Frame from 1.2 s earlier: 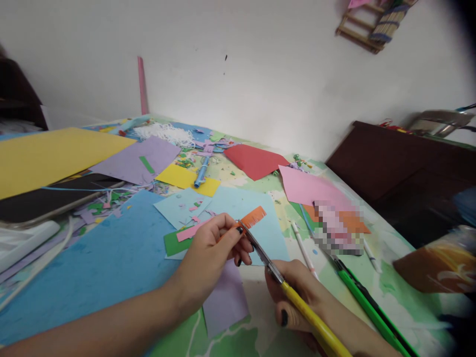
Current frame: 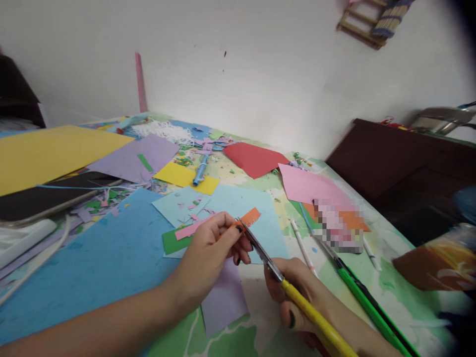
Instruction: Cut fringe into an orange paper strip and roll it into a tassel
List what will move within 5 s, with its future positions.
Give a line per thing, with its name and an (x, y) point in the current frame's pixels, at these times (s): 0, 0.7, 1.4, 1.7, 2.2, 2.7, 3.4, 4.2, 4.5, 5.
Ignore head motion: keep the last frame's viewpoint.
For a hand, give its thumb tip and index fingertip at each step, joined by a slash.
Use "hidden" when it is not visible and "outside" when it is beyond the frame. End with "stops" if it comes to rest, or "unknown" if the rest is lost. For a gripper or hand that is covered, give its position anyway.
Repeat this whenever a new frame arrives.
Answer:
right hand: (275, 313)/(292, 301) (267, 308)/(286, 300) (274, 317)/(291, 304) (274, 315)/(287, 303) (269, 311)/(283, 300) (276, 313)/(291, 301) (274, 317)/(289, 304) (271, 309)/(282, 297) (278, 311)/(294, 302) (271, 310)/(283, 302)

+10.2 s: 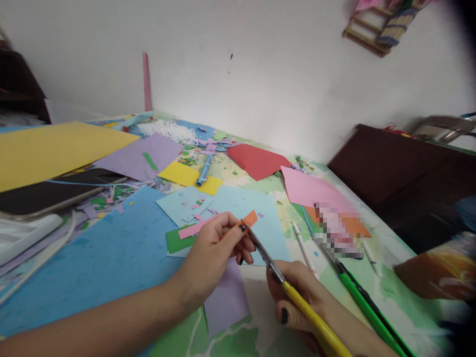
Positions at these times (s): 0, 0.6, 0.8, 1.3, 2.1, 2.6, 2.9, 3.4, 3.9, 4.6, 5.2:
right hand: (273, 310)/(283, 303) (282, 315)/(288, 307) (277, 312)/(289, 302) (274, 306)/(286, 301) (277, 309)/(288, 300) (275, 311)/(288, 301) (281, 310)/(288, 304) (276, 308)/(287, 304) (282, 312)/(290, 302) (280, 312)/(290, 304) (276, 307)/(287, 303)

